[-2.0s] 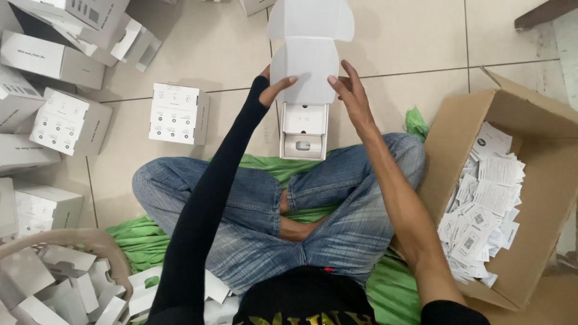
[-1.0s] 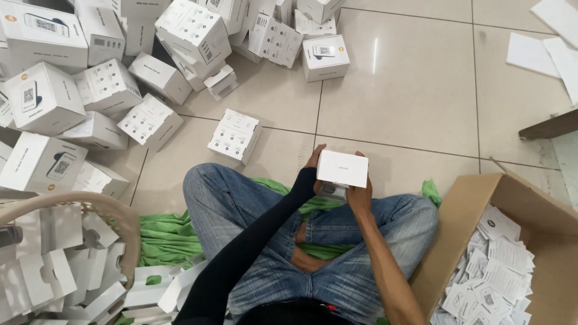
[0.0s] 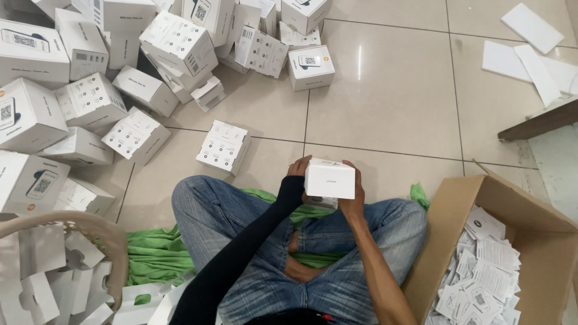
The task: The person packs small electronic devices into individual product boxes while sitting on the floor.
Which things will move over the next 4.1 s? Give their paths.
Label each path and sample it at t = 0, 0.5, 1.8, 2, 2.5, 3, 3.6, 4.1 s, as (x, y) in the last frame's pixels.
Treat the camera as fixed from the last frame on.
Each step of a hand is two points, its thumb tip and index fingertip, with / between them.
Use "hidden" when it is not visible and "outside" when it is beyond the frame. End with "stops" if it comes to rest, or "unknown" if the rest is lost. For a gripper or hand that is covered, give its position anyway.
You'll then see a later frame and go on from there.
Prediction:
white product box: (330, 181) (328, 182) (348, 18) hidden hidden hidden hidden hidden
white product box: (224, 147) (224, 147) (224, 147) (224, 147) (283, 168) (304, 181) (310, 180) (305, 183)
left hand: (313, 182)/(308, 155) (310, 185)/(308, 155) (332, 178)/(339, 142) (286, 175)/(280, 140) (279, 198)/(287, 152) (294, 179)/(285, 165) (294, 200)/(287, 181) (278, 189)/(268, 166)
right hand: (339, 181)/(345, 161) (335, 185)/(343, 162) (326, 184)/(331, 159) (309, 182)/(311, 162) (306, 162)/(313, 155) (309, 201)/(311, 164) (309, 164)/(303, 148) (437, 234)/(440, 218)

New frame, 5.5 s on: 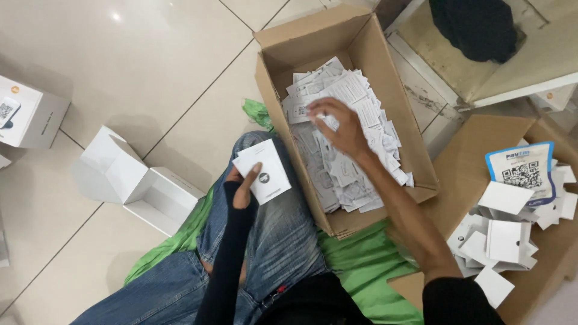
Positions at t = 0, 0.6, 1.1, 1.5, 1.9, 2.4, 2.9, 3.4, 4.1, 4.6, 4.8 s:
bunch of white paper leaflets: (263, 171) (240, 207) (273, 172) (210, 171) (211, 175) (209, 171) (209, 171) (209, 171) (209, 171) hidden hidden
folded cardboard insert with oval slot: hidden hidden hidden outside outside outside outside (221, 278) (193, 161) (200, 154) (197, 149)
left hand: (257, 167)/(256, 159) (237, 201)/(236, 193) (255, 173)/(256, 160) (201, 169)/(196, 165) (196, 194)/(162, 194) outside outside outside/(151, 311) (169, 169)/(161, 162) (196, 170)/(194, 162) (194, 165)/(190, 159)
right hand: (313, 122)/(310, 116) (324, 162)/(316, 157) (282, 168)/(282, 141) (233, 174)/(225, 151) (200, 189)/(184, 181) outside outside (203, 246)/(205, 249) (191, 148)/(183, 143) (198, 152)/(190, 150) (204, 172)/(197, 171)

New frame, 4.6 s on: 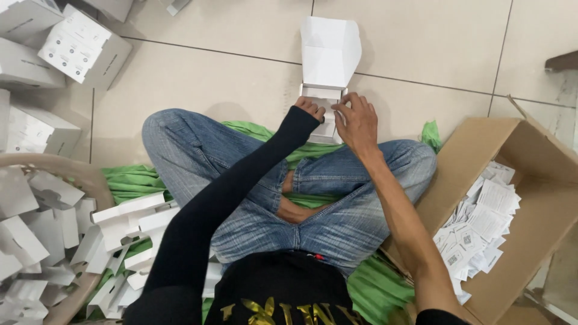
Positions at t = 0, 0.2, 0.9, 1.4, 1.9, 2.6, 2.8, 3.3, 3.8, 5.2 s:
white product box: (323, 112) (323, 112) (323, 112) (323, 112) (323, 112) (323, 112) (323, 112) (323, 112) (323, 112) (314, 104)
folded cardboard insert with oval slot: (324, 113) (324, 106) (307, 114) (307, 114) (307, 114) (307, 114) (307, 114) hidden hidden hidden
square white cardboard insert with small hole: hidden hidden hidden outside outside (235, 232) (295, 181) (318, 92) (322, 75) (316, 92)
left hand: (312, 121)/(318, 115) (314, 116)/(318, 110) outside outside outside (206, 226)/(202, 199) (269, 184)/(268, 141) (292, 102)/(296, 67) (302, 84)/(306, 44) (306, 106)/(296, 53)
right hand: (337, 115)/(334, 108) (329, 135)/(327, 130) outside outside outside (255, 260)/(249, 208) (319, 191)/(326, 143) (340, 110)/(346, 68) (342, 92)/(349, 52) (317, 107)/(340, 55)

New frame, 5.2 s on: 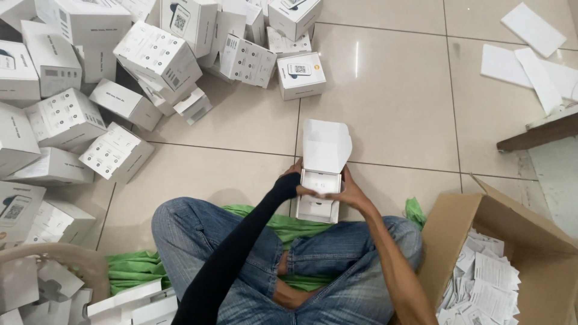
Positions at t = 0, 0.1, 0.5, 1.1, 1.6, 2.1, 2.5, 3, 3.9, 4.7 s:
white product box: (319, 193) (317, 192) (326, 187) (322, 186) (311, 184) (312, 178) (335, 201) (352, 162) hidden hidden
white product box: (116, 153) (116, 153) (116, 153) (116, 153) (116, 153) (116, 153) (116, 153) (116, 153) (131, 166) (271, 180)
left hand: (312, 196)/(301, 152) (316, 161)/(295, 146) (305, 187)/(309, 158) (295, 189)/(290, 154) (296, 196)/(285, 172) (298, 201)/(291, 183) (325, 207)/(323, 177) (338, 201)/(344, 177) (124, 188)/(101, 185) (263, 184)/(257, 186)
right hand: (322, 200)/(339, 156) (330, 166)/(347, 150) (338, 185)/(340, 174) (344, 203)/(351, 172) (327, 203)/(336, 187) (321, 207)/(332, 184) (346, 209)/(353, 193) (346, 212)/(355, 192) (157, 191)/(156, 165) (289, 185)/(299, 175)

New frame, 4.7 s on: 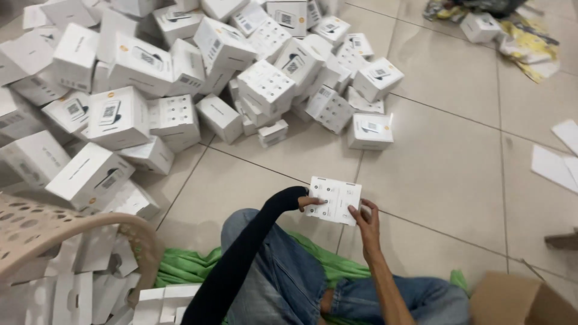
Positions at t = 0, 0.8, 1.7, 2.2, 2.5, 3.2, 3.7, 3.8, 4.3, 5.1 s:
white product box: (333, 200) (362, 236) (350, 232) (359, 238) stops
bunch of white paper leaflets: hidden hidden hidden (503, 297) (502, 319) (403, 290) (406, 293) (407, 294) (448, 324) (387, 285)
left hand: (321, 202)/(312, 204) (338, 210)/(352, 216) (320, 228)/(318, 213) (367, 238)/(354, 207) (449, 303)/(461, 280) (405, 286)/(406, 285) (410, 291)/(411, 288) (413, 292)/(414, 289) (443, 305)/(447, 311) (393, 283)/(394, 271)
right hand: (351, 209)/(359, 202) (364, 272)/(365, 249) (365, 240)/(373, 216) (503, 319)/(510, 297) outside outside (537, 324)/(541, 316) outside/(559, 322) outside outside/(451, 316)

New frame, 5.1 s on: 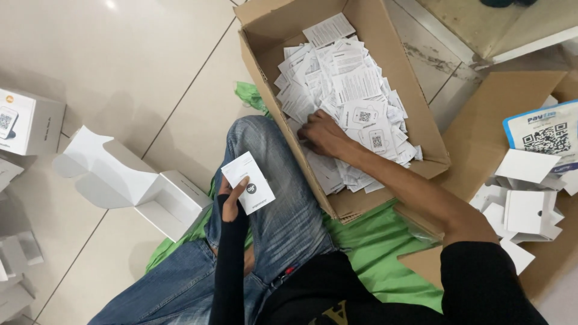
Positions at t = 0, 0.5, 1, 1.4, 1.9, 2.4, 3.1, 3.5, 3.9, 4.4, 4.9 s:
bunch of white paper leaflets: (248, 182) (264, 159) (215, 166) (212, 159) (212, 159) (212, 159) hidden hidden hidden hidden hidden
folded cardboard insert with oval slot: hidden hidden hidden outside outside outside (190, 169) (188, 175) (199, 199) stops
left hand: (244, 181)/(241, 167) (250, 161)/(249, 147) (211, 166)/(197, 158) (151, 307)/(112, 313) outside outside (174, 172)/(166, 166) (178, 183)/(169, 172) outside outside outside
right hand: (309, 148)/(302, 138) (266, 150)/(261, 123) (221, 172)/(210, 151) (99, 284)/(79, 273) outside outside (195, 157)/(186, 146) (187, 167)/(175, 164) outside outside outside

